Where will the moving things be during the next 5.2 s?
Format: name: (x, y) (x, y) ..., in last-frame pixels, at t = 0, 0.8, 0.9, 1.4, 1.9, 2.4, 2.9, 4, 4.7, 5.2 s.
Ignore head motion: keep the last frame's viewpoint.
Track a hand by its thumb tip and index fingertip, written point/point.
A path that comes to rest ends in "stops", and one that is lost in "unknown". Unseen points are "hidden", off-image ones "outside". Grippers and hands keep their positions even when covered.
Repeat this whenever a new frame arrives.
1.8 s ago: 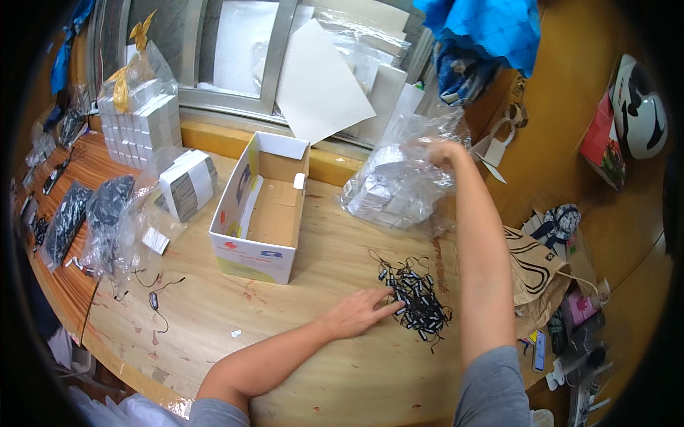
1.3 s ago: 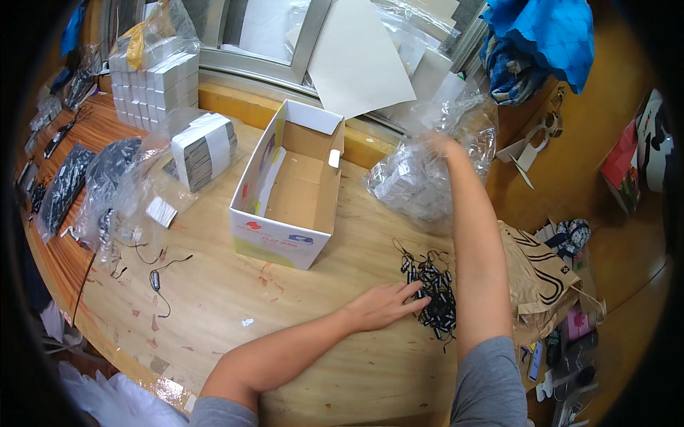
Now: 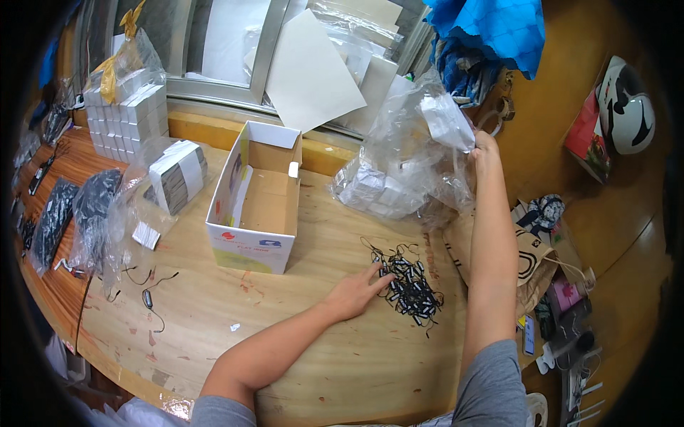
white lined wrapping paper: (447, 122) (371, 357) (371, 361) (363, 352) (364, 360) (367, 360) (434, 350) (448, 295) (401, 362) (403, 385)
small stack of barcode tags: hidden (375, 346) (375, 350) (344, 359) (342, 369) (341, 379) (366, 350) (352, 352) hidden hidden
left hand: (369, 292)/(390, 274) (363, 368)/(369, 315) (363, 373)/(370, 320) (351, 366)/(354, 341) (343, 368)/(339, 353) (360, 365)/(357, 346) (353, 371)/(362, 334) (345, 372)/(354, 325) (404, 357)/(407, 325) (391, 373)/(401, 316)
right hand: (464, 124)/(458, 122) (381, 318)/(375, 317) (379, 320)/(374, 318) (385, 327)/(381, 320) (392, 364)/(398, 312) (391, 352)/(382, 325) (446, 319)/(424, 328) (435, 316)/(448, 297) (375, 412)/(387, 400) (375, 401)/(394, 390)

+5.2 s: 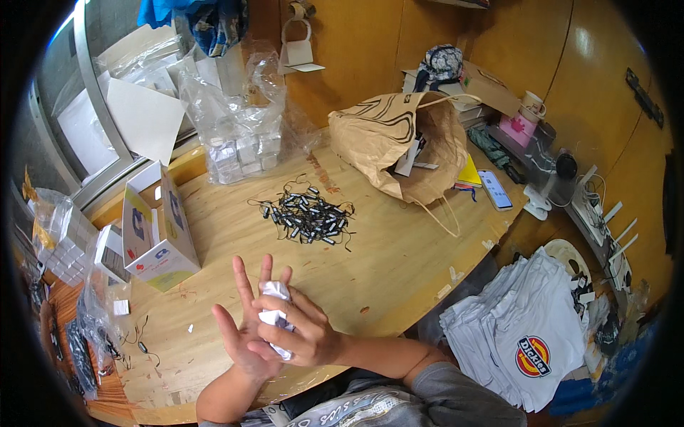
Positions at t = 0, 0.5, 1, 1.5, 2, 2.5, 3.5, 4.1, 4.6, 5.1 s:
white lined wrapping paper: (276, 318) (353, 283) (434, 283) (378, 302) (278, 318) (170, 308) (164, 304) (103, 226) (90, 257) (77, 276)
small stack of barcode tags: hidden (283, 300) (283, 300) (288, 297) (253, 301) stops
left hand: (213, 309)/(240, 255) (138, 303)/(131, 251) (168, 306)/(133, 279) (305, 307)/(284, 278) (262, 310)/(247, 272) (154, 287)/(167, 282) (172, 284)/(172, 291) (110, 224)/(99, 211) (88, 243)/(98, 241) (68, 274)/(69, 254)
right hand: (255, 341)/(263, 326) (335, 279)/(343, 278) (435, 260)/(424, 278) (378, 280)/(367, 289) (286, 329)/(273, 299) (244, 255)/(250, 170) (276, 228)/(282, 159) (354, 261)/(346, 234) (397, 281)/(395, 271) (394, 280)/(390, 270)

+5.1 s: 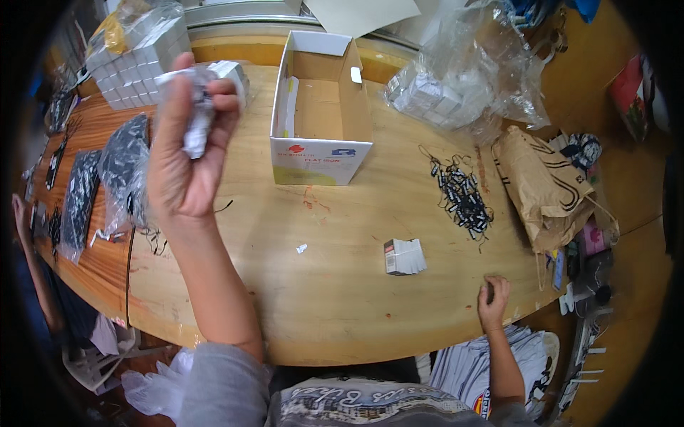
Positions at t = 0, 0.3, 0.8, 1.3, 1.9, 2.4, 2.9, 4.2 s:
white lined wrapping paper: (196, 107) (139, 262) (263, 301) (112, 252) (106, 279) stops
large bundle of dark tags with white band: (230, 83) (230, 83) (230, 83) (230, 83) (230, 83) (230, 83) (220, 90) (174, 336)
large clear plastic bag: (182, 144) (182, 144) (182, 144) (182, 144) (176, 148) (185, 122) (182, 124) (184, 176)
left hand: (164, 92)/(182, 59) (61, 272)/(105, 226) (277, 286)/(271, 295) (123, 256)/(106, 246) (172, 208)/(172, 195) (205, 121)/(186, 121) (234, 99)/(199, 81) (161, 343)/(145, 309)
right hand: (486, 290)/(489, 280) (476, 283)/(482, 269) (473, 291)/(475, 279) (483, 285)/(484, 278) (473, 245)/(473, 235) (493, 234)/(491, 225) (484, 231)/(481, 223) (244, 141)/(236, 135)

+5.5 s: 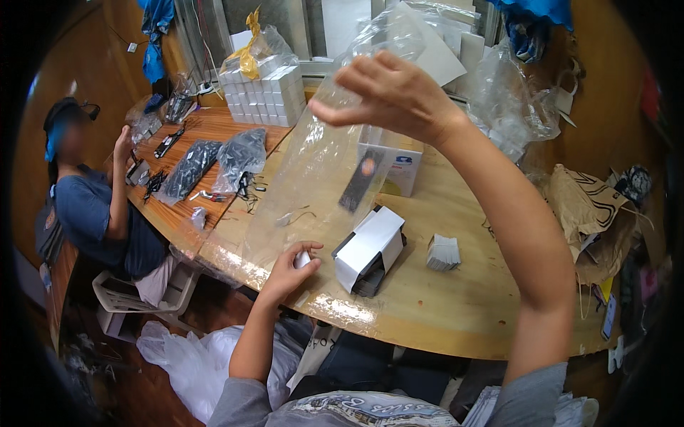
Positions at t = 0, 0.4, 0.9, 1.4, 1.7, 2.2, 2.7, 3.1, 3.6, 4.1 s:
large bundle of dark tags with white band: (370, 251) (370, 251) (370, 251) (370, 251) (370, 251) (370, 251) (369, 248) (366, 247) (351, 247) (373, 231)
large clear plastic bag: (331, 160) (314, 61) (385, 46) (323, 65) (317, 99) (256, 95) (293, 138) stops
black Dickies hang tag: (361, 179) (315, 249) (309, 255) stops
small white packet of labels: (302, 259) (307, 248) (306, 185) (272, 89) (336, 147) (309, 156) (278, 162) stops
left hand: (319, 265)/(318, 250) (318, 248)/(310, 232) (315, 190)/(302, 169) (263, 61)/(281, 70) (293, 133)/(295, 77) (263, 85)/(225, 53) (361, 221)/(333, 177) (380, 272)/(357, 253) (353, 259)/(325, 249) (369, 254)/(342, 241)
right hand: (363, 82)/(314, 97) outside (478, 49)/(475, 42) (433, 62)/(427, 48) (413, 70)/(407, 55) (389, 85)/(369, 49) (384, 271)/(398, 226) (388, 256)/(379, 224) (378, 225)/(356, 214) (413, 179)/(407, 167)

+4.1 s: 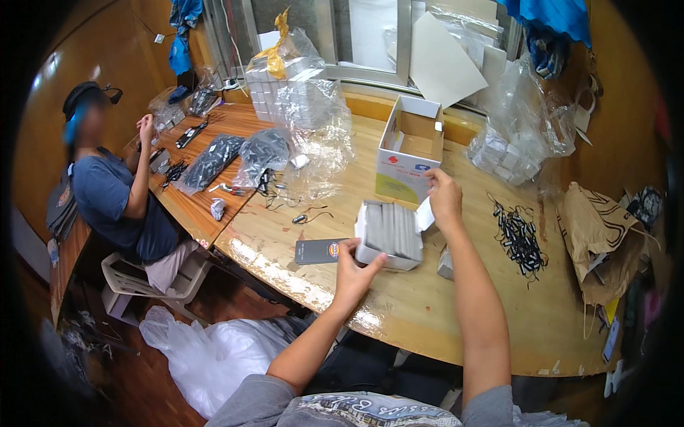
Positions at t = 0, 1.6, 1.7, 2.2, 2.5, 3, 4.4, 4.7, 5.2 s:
stack of long black, white and red tags: hidden hidden hidden (280, 61) (260, 38) (348, 190) (416, 315) (413, 312) (426, 306)
white paper band strip: hidden hidden hidden hidden (261, 36) (351, 184) (451, 269) (480, 283) (470, 288)
left hand: (383, 256)/(358, 241) (282, 78)/(276, 69) (282, 78)/(275, 70) (287, 63)/(273, 63) (241, 34)/(239, 39) (311, 171)/(325, 153) (425, 316)/(409, 281) (408, 293)/(430, 296) (421, 280)/(444, 291)
right hand: (432, 187)/(427, 175) (512, 292)/(514, 292) (511, 293)/(513, 293) (500, 286)/(500, 276) (499, 289)/(499, 278) (454, 285)/(456, 268) (485, 286)/(492, 286) (518, 288)/(525, 275) (445, 319)/(454, 297)

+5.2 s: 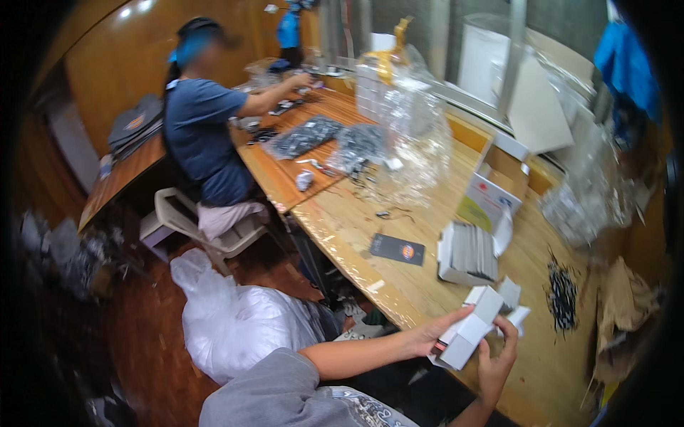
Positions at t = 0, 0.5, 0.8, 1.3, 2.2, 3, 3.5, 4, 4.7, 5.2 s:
stack of long black, white and red tags: (467, 327) (473, 321) (477, 323) (476, 305) (447, 293) (463, 320) (464, 313) (460, 312) (465, 303) (474, 300)
white paper band strip: (511, 320) (508, 310) (512, 312) (507, 321) (493, 333) (507, 335) (518, 333) (510, 341) (535, 375) (450, 349)
left hand: (472, 301)/(486, 318) (484, 308)/(492, 298) (489, 323)/(492, 293) (473, 308)/(481, 291) (447, 281)/(460, 265) (457, 324)/(463, 290) (466, 310)/(454, 293) (445, 297)/(439, 293) (446, 298)/(432, 285) (453, 410)/(458, 319)
right hand: (480, 343)/(495, 324) (482, 338)/(493, 321) (474, 343)/(491, 330) (470, 330)/(478, 330) (495, 337)/(498, 327) (470, 358)/(487, 331) (458, 339)/(474, 316) (467, 347)/(467, 342) (542, 379)/(546, 375) (460, 378)/(470, 370)

